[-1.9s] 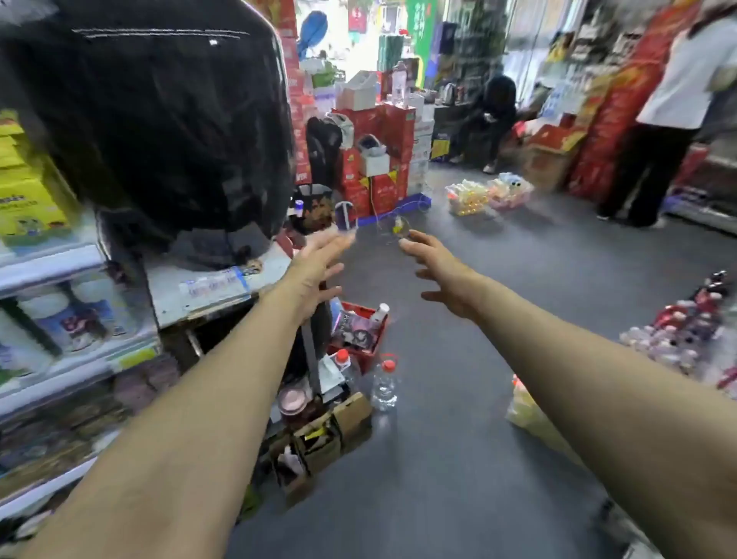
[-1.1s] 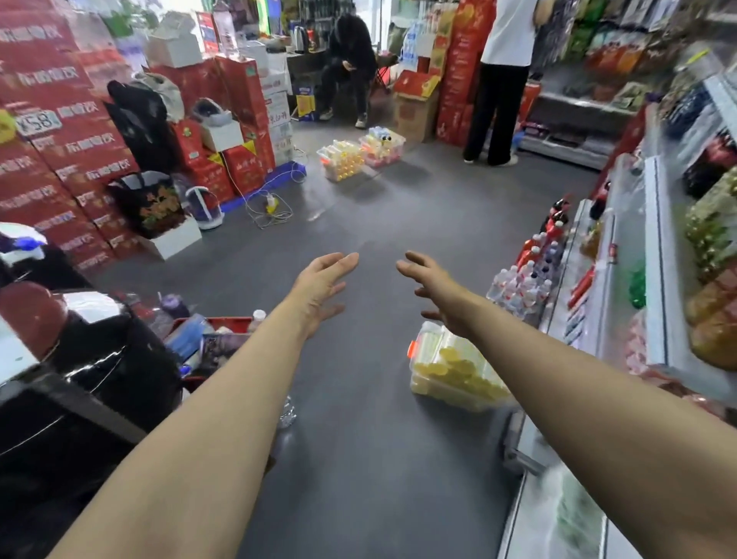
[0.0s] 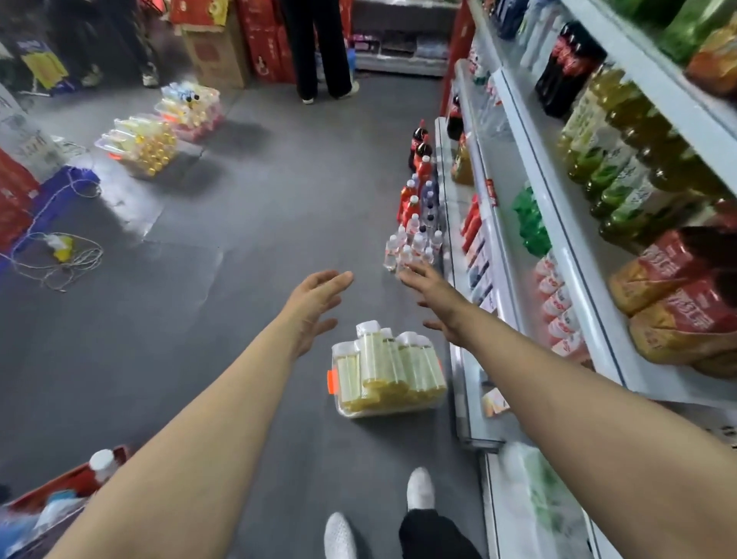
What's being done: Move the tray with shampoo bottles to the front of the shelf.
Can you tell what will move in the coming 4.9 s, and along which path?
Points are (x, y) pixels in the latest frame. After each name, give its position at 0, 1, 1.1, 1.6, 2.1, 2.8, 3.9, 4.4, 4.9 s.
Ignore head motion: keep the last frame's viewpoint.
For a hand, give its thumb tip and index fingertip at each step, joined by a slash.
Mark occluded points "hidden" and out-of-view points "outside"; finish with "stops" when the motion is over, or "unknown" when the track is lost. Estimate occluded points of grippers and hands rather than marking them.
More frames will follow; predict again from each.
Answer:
clear plastic tray with orange latches: (388, 380) (388, 380) (388, 380) (385, 388) (387, 396) (389, 396) (382, 424) (345, 435) (306, 542)
yellow shampoo bottle with white cap: (372, 354) (372, 354) (372, 354) (371, 359) (371, 368) (371, 369) (345, 399) (303, 446) outside
yellow shampoo bottle with white cap: (390, 358) (390, 358) (390, 358) (392, 357) (393, 366) (394, 366) (376, 388) (335, 408) outside
yellow shampoo bottle with white cap: (411, 363) (411, 363) (411, 363) (412, 362) (414, 370) (415, 370) (406, 385) (365, 385) (296, 509)
yellow shampoo bottle with white cap: (430, 364) (430, 364) (430, 364) (431, 363) (434, 370) (434, 370) (431, 376) (383, 357) (307, 451)
left hand: (352, 274)/(341, 273) (364, 316)/(354, 326) (359, 325)/(352, 337) (350, 348)/(334, 371) (351, 356)/(348, 371) (351, 360)/(349, 370) (317, 396)/(317, 421) (273, 473)/(271, 484) outside
right hand: (398, 270)/(406, 263) (429, 312)/(433, 315) (431, 319)/(434, 323) (432, 350)/(436, 355) (425, 351)/(427, 360) (424, 351)/(424, 360) (412, 356)/(417, 365) (358, 349)/(370, 355) (273, 478)/(293, 469)

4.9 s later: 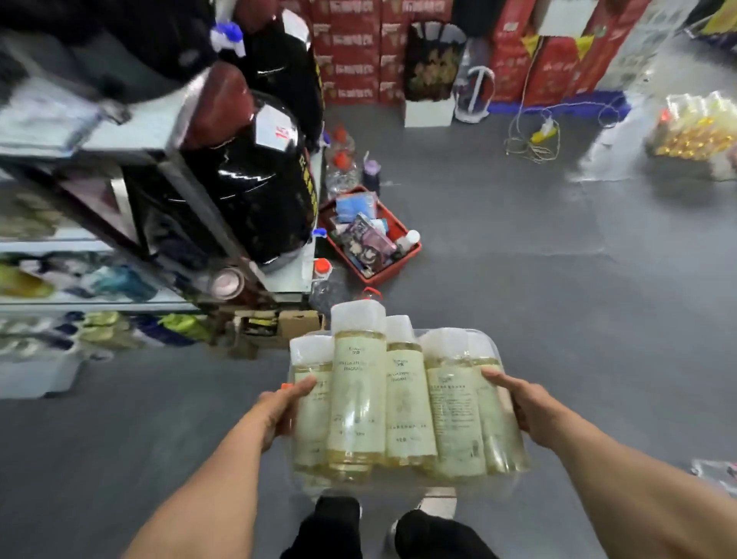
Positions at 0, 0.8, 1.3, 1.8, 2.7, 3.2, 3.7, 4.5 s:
clear plastic tray with orange latches: (401, 413) (112, 415) outside outside outside outside outside outside
yellow shampoo bottle with white cap: (358, 384) (56, 425) outside outside outside outside outside outside
yellow shampoo bottle with white cap: (408, 391) (100, 390) outside outside outside outside outside outside
yellow shampoo bottle with white cap: (454, 403) (141, 366) outside outside outside outside outside outside
yellow shampoo bottle with white cap: (497, 403) (121, 339) outside outside outside outside outside outside
left hand: (321, 381)/(309, 395) outside/(18, 471) outside outside outside outside outside outside
right hand: (478, 375)/(478, 392) (147, 328)/(189, 337) outside/(38, 335) outside outside outside outside outside

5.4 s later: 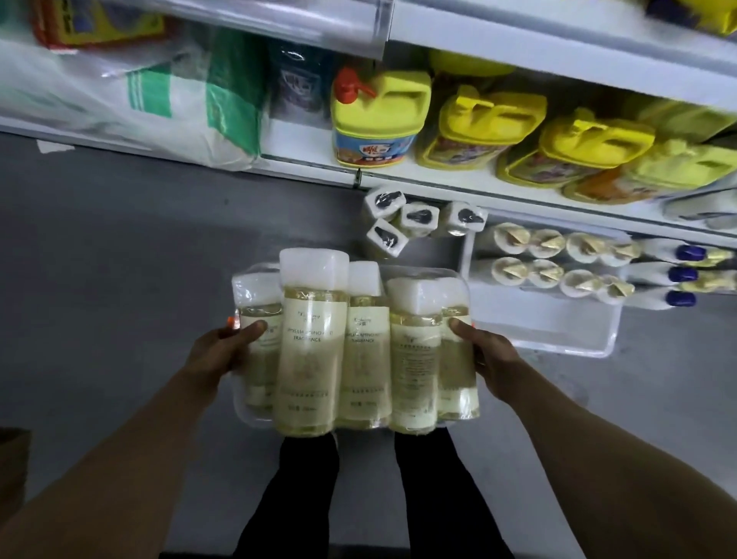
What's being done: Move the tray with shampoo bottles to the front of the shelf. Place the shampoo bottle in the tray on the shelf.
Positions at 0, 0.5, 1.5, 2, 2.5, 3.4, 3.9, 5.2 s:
clear plastic tray with orange latches: (355, 348) (362, 329) (371, 318) (368, 317) (368, 317) (368, 317) (368, 317) hidden
yellow shampoo bottle with white cap: (311, 342) (328, 315) (339, 307) (341, 303) (326, 311) (319, 317) (296, 315) hidden
yellow shampoo bottle with white cap: (366, 345) (377, 321) (381, 313) (381, 311) (378, 310) (369, 310) (410, 312) hidden
yellow shampoo bottle with white cap: (415, 355) (421, 332) (421, 323) (420, 315) (420, 315) (420, 315) hidden hidden
yellow shampoo bottle with white cap: (456, 350) (454, 327) (442, 313) (455, 313) (455, 313) (455, 313) hidden hidden
left hand: (265, 327)/(265, 331) (287, 306)/(286, 310) (302, 295)/(296, 302) (359, 301)/(331, 299) (359, 336)/(322, 321) (344, 346)/(330, 328) (359, 365)/(325, 331) unknown
right hand: (450, 323)/(445, 330) (451, 306)/(448, 312) (446, 300)/(448, 307) (413, 312)/(430, 311) (361, 337)/(397, 328) (339, 330)/(382, 332) (370, 374)/(396, 333) unknown

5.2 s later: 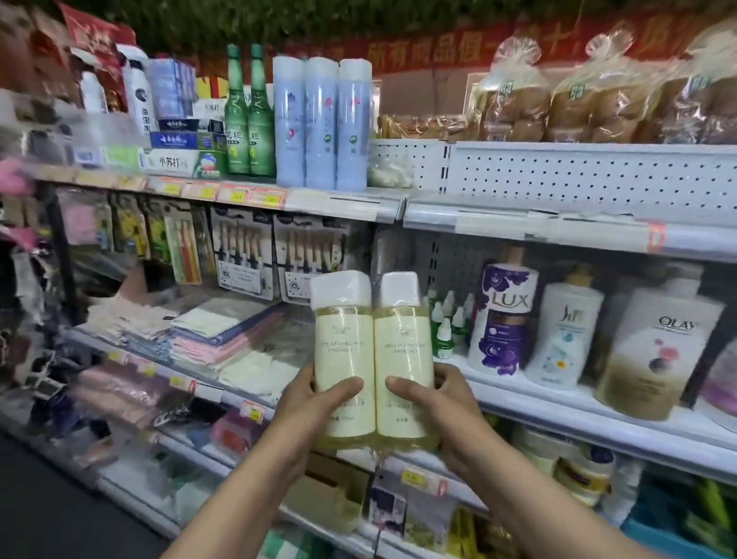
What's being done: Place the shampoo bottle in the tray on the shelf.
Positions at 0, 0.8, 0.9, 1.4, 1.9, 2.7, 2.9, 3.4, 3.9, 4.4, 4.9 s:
yellow shampoo bottle with white cap: (344, 360) (441, 137) (445, 106) (448, 63) (441, 106) (450, 132) (450, 133) (450, 135) (447, 129) (453, 129) (453, 129)
yellow shampoo bottle with white cap: (404, 360) (513, 144) (521, 114) (518, 69) (499, 114) (503, 135) (500, 135) (497, 136) (492, 129) (499, 121) (499, 121)
left hand: (361, 383)/(346, 363) (461, 172)/(433, 160) (469, 143)/(438, 134) (467, 99)/(452, 86) (460, 129)/(444, 116) (465, 154)/(454, 145) (465, 157)/(455, 149) (469, 155)/(451, 156) (460, 119)/(440, 141) (441, 175)/(422, 195) (410, 343)/(401, 357)
right hand: (385, 387)/(416, 365) (484, 178)/(494, 167) (491, 147)/(505, 138) (491, 104)/(501, 93) (480, 138)/(489, 133) (483, 160)/(493, 153) (482, 159)/(494, 152) (475, 159)/(492, 158) (482, 130)/(503, 133) (470, 171)/(494, 177) (439, 349)/(452, 346)

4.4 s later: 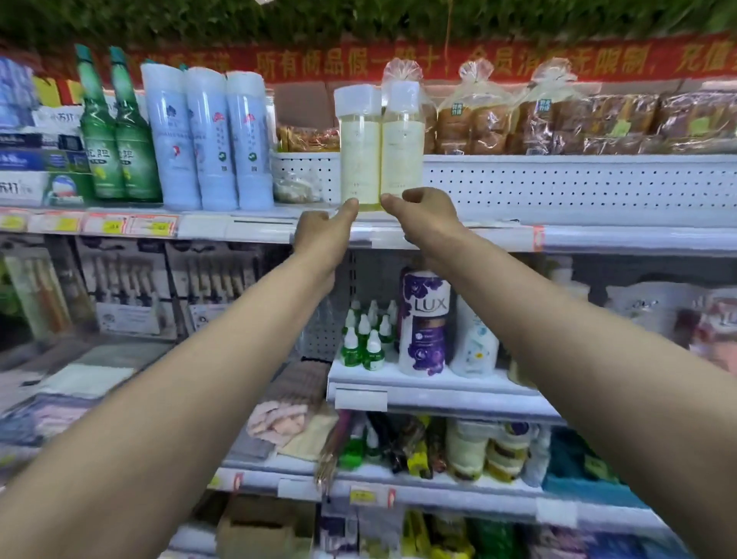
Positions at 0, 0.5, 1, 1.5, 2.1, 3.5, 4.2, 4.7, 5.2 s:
yellow shampoo bottle with white cap: hidden hidden outside outside outside outside outside outside (312, 461)
yellow shampoo bottle with white cap: hidden hidden outside outside outside outside outside outside (380, 457)
left hand: (353, 193)/(335, 213) (343, 367)/(337, 384) (344, 539)/outside outside outside outside outside outside (320, 502)/(304, 465)
right hand: (381, 189)/(403, 193) (374, 368)/(385, 361) (368, 546)/(382, 548) outside outside outside outside outside (374, 503)/(385, 477)

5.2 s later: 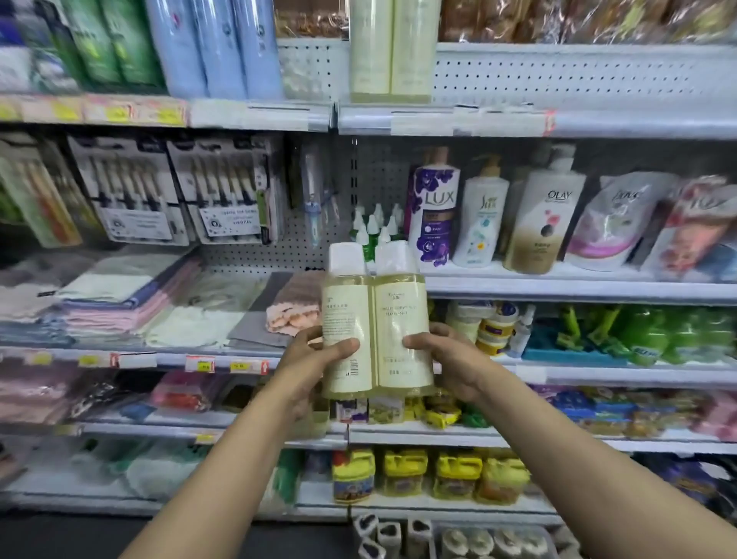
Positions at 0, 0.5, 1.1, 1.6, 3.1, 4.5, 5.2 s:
yellow shampoo bottle with white cap: (347, 322) (335, 251) (352, 182) (415, 98) (480, 27) (465, 31) (465, 30)
yellow shampoo bottle with white cap: (402, 318) (401, 245) (435, 183) (491, 94) (533, 22) (507, 32) (509, 30)
left hand: (360, 344)/(339, 327) (356, 273)/(347, 262) (350, 193)/(364, 197) (421, 113)/(415, 121) (496, 48)/(476, 49) (471, 71)/(440, 50) (471, 63)/(435, 48)
right hand: (402, 347)/(406, 333) (400, 273)/(393, 263) (436, 212)/(424, 205) (499, 126)/(476, 123) (529, 50)/(523, 39) (499, 58)/(505, 48) (515, 42)/(514, 47)

